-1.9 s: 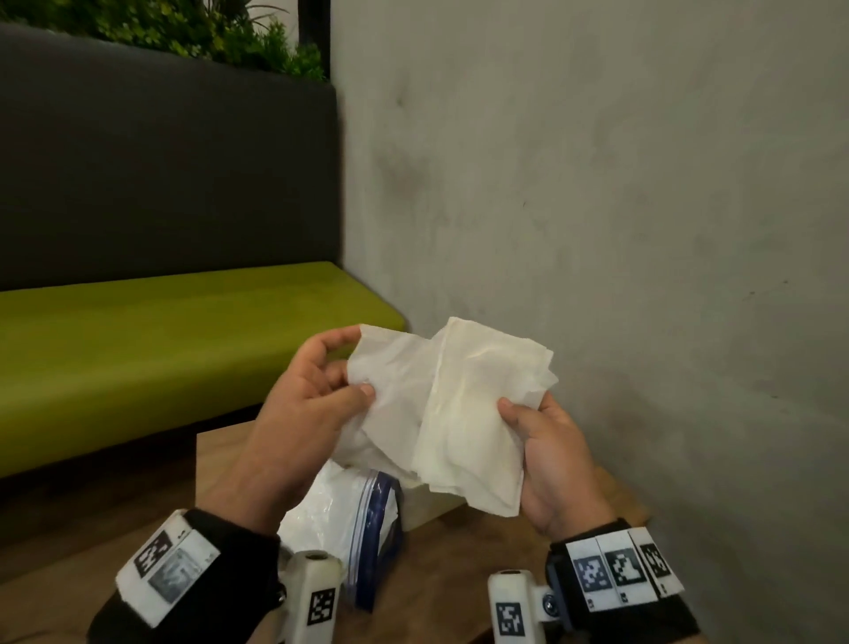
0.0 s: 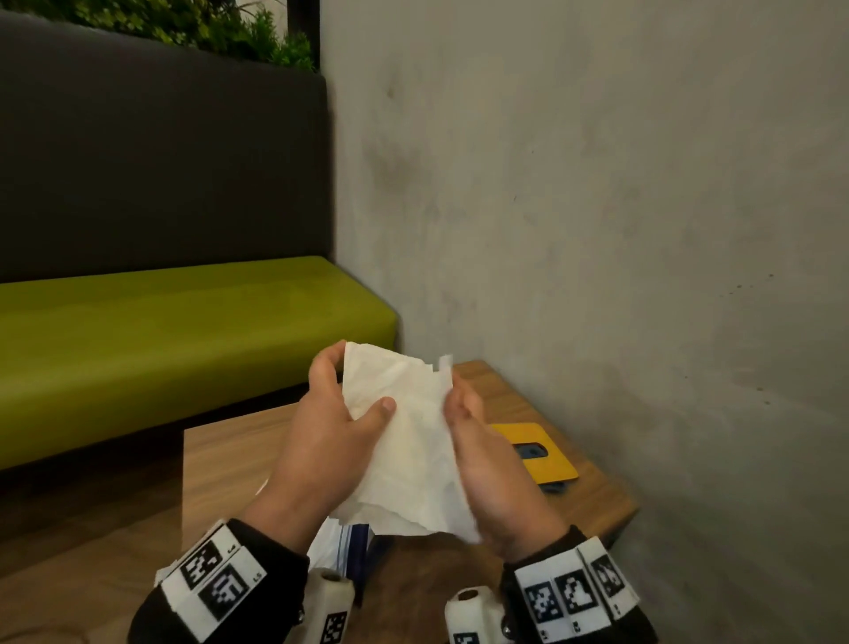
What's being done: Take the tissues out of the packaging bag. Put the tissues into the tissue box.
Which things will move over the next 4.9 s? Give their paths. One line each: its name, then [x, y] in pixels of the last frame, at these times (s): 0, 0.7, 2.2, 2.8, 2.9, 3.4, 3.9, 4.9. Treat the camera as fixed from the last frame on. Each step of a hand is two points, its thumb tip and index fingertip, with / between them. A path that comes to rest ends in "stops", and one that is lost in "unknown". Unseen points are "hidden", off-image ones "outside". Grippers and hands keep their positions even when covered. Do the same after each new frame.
stack of white tissues: [405, 442] [399, 433] [409, 432] [410, 422] [406, 424] [410, 419] [407, 424] [418, 423]
clear plastic bag with blue trim: [340, 550] [340, 550] [340, 550] [340, 550] [340, 550] [340, 550] [340, 550] [341, 527]
left hand: [392, 393]/[350, 340] [362, 351]/[411, 365] [423, 420]/[387, 369] [430, 416]/[396, 370] [426, 414]/[390, 367] [426, 419]/[393, 358] [397, 381]/[381, 355] [401, 483]/[363, 424]
right hand: [452, 371]/[431, 371] [376, 426]/[410, 352] [459, 382]/[459, 385] [447, 394]/[465, 372] [441, 395]/[451, 377] [408, 412]/[442, 362] [427, 385]/[424, 372] [463, 398]/[452, 398]

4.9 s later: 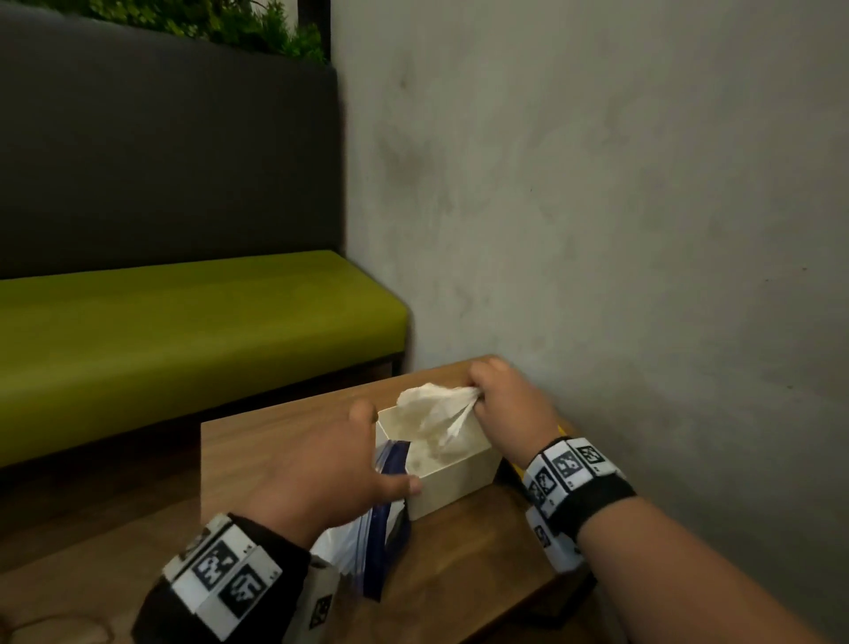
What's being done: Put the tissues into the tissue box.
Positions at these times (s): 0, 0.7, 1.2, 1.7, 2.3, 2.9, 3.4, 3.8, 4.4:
stack of white tissues: [435, 418] [422, 453] [433, 473] [434, 476] [456, 455] hidden hidden hidden hidden
stack of white tissues: hidden hidden hidden hidden hidden [386, 458] [475, 391] [442, 385] [401, 383]
clear plastic bag with blue trim: [365, 524] [335, 514] [340, 525] [340, 522] [330, 532] [355, 472] [369, 486] [369, 562] [369, 562]
left hand: [420, 479]/[381, 419] [333, 457]/[330, 413] [353, 476]/[347, 425] [367, 463]/[356, 433] [381, 448]/[373, 447] [363, 509]/[366, 419] [352, 585]/[367, 464] [388, 399]/[355, 355] [386, 376]/[298, 301]
right hand: [481, 394]/[470, 393] [460, 426]/[445, 430] [467, 464]/[446, 464] [450, 463]/[439, 460] [366, 516]/[359, 495] [391, 445]/[401, 456] [529, 379]/[514, 373] [474, 383]/[463, 356] [422, 422]/[428, 381]

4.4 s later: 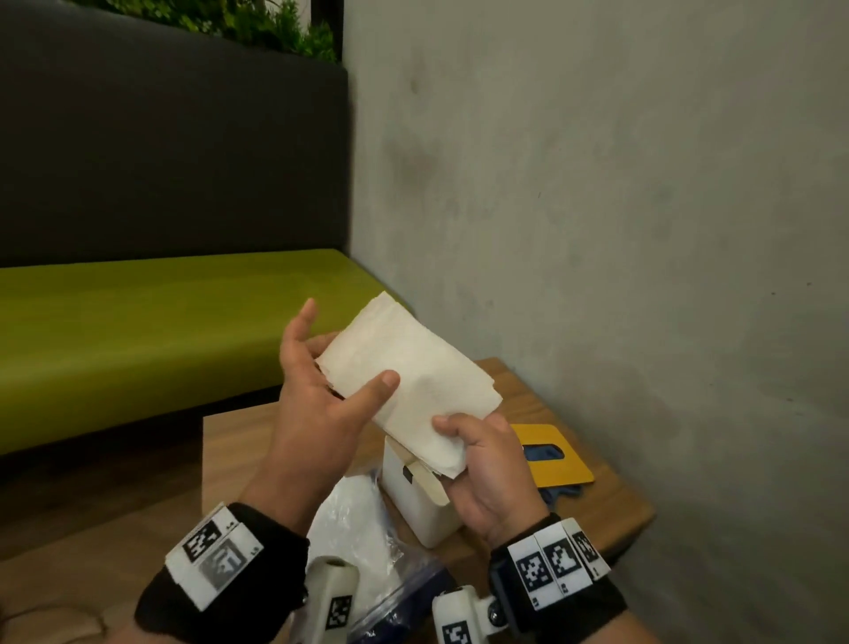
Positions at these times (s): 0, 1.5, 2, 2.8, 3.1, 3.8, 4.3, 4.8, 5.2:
stack of white tissues: [409, 382] [397, 384] [407, 393] [433, 420] [431, 425] [411, 440] [406, 404] [434, 398] [443, 415]
left hand: [394, 375]/[310, 298] [400, 366]/[395, 329] [388, 364]/[369, 327] [419, 405]/[410, 363] [416, 418]/[405, 356] [433, 434]/[410, 355] [396, 379]/[367, 307] [414, 392]/[397, 312] [427, 398]/[425, 306]
right hand: [428, 423]/[433, 382] [423, 408]/[425, 378] [429, 417]/[436, 377] [447, 400]/[482, 373] [441, 410]/[487, 347] [425, 498]/[434, 401] [481, 366]/[495, 337] [476, 405]/[465, 346] [473, 433]/[448, 386]

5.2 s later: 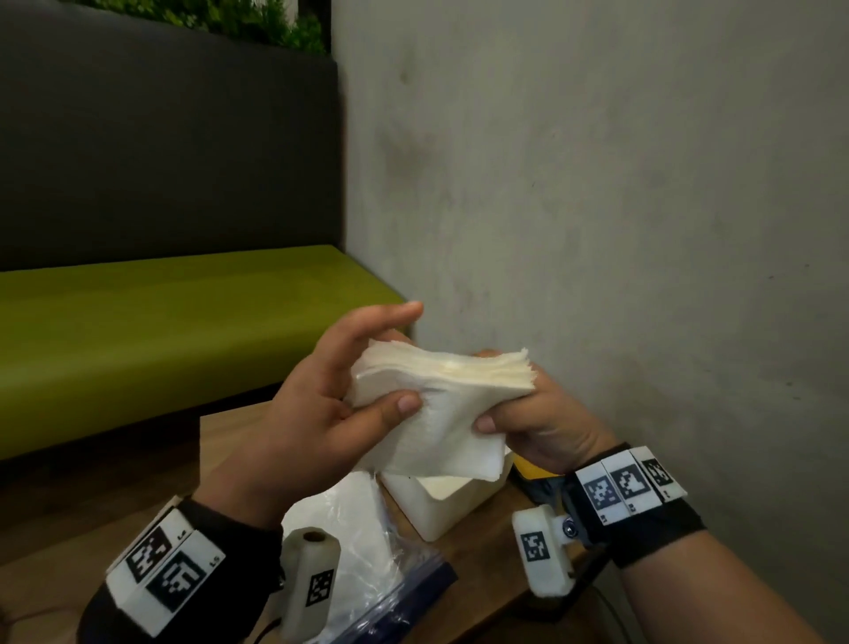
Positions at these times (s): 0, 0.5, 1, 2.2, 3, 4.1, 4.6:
stack of white tissues: [438, 409] [479, 413] [440, 445] [437, 457] stops
clear plastic bag with blue trim: [361, 555] [361, 555] [361, 555] [361, 555] [350, 516] [328, 495] [355, 480]
left hand: [419, 393]/[414, 299] [381, 423]/[382, 373] [386, 444]/[383, 415] [376, 477]/[378, 446] [358, 460]/[371, 420] [362, 413]/[376, 403] [400, 395]/[387, 398]
right hand: [469, 427]/[443, 380] [512, 377]/[499, 360] [456, 415]/[448, 397] [454, 451]/[443, 432] [395, 449]/[412, 444] [363, 513]/[362, 493] [371, 474]/[363, 449]

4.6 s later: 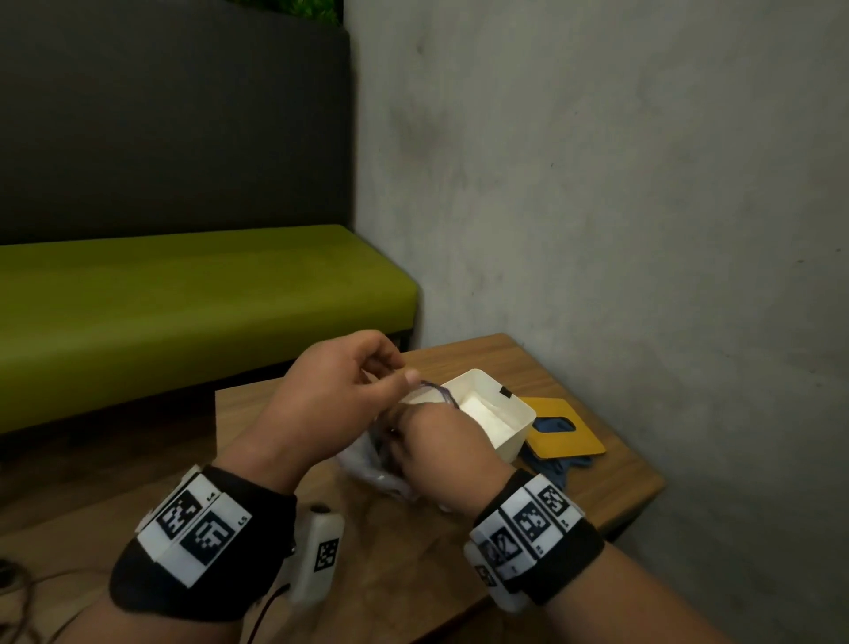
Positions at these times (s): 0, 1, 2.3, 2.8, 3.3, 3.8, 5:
stack of white tissues: hidden [440, 391] [469, 405] [466, 391] [450, 359] [474, 356] [463, 355]
clear plastic bag with blue trim: [378, 451] [437, 389] [394, 531] stops
left hand: [420, 370]/[407, 374] [379, 329]/[394, 313] [436, 376]/[408, 307] [445, 394]/[434, 331] [419, 346]/[409, 317] [419, 345]/[373, 264] [426, 376]/[430, 340]
right hand: [387, 448]/[379, 424] [456, 403]/[443, 372] [490, 404]/[476, 362] [498, 397]/[480, 346] [487, 353]/[482, 328] [480, 360]/[496, 289] [482, 353]/[480, 303]

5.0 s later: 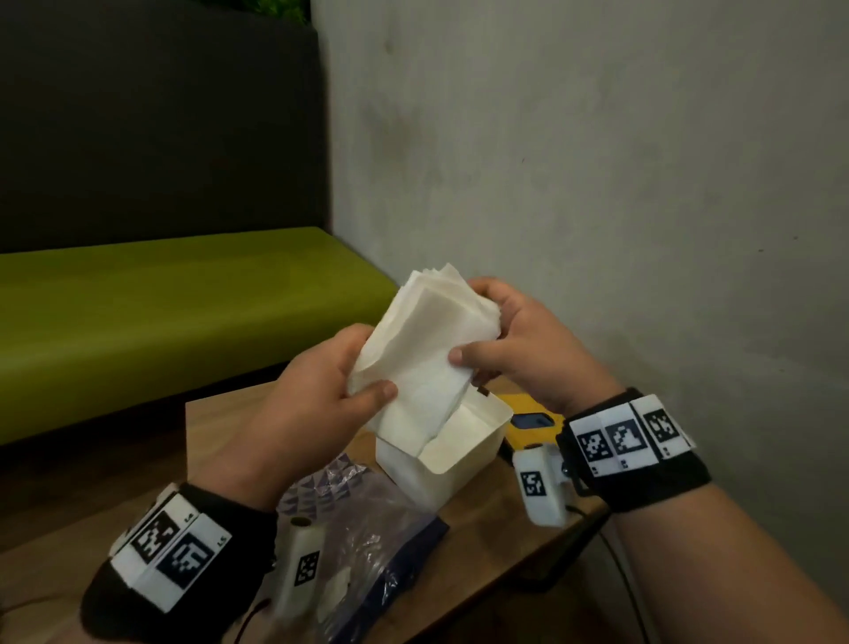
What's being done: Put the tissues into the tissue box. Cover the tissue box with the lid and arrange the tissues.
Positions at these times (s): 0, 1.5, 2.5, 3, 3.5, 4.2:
stack of white tissues: [422, 359] [441, 435] [456, 429] [456, 429] hidden hidden
yellow slotted lid: [531, 420] hidden [530, 416] [535, 387] [433, 416] [429, 415]
left hand: [396, 380]/[398, 343] [382, 414]/[382, 393] [419, 476]/[433, 441] [415, 482]/[419, 446] [401, 474]/[388, 395] [405, 468]/[384, 390]
right hand: [453, 354]/[449, 302] [480, 412]/[490, 412] [525, 441]/[528, 430] [527, 431]/[532, 397] [444, 470]/[420, 420] [414, 465]/[407, 418]

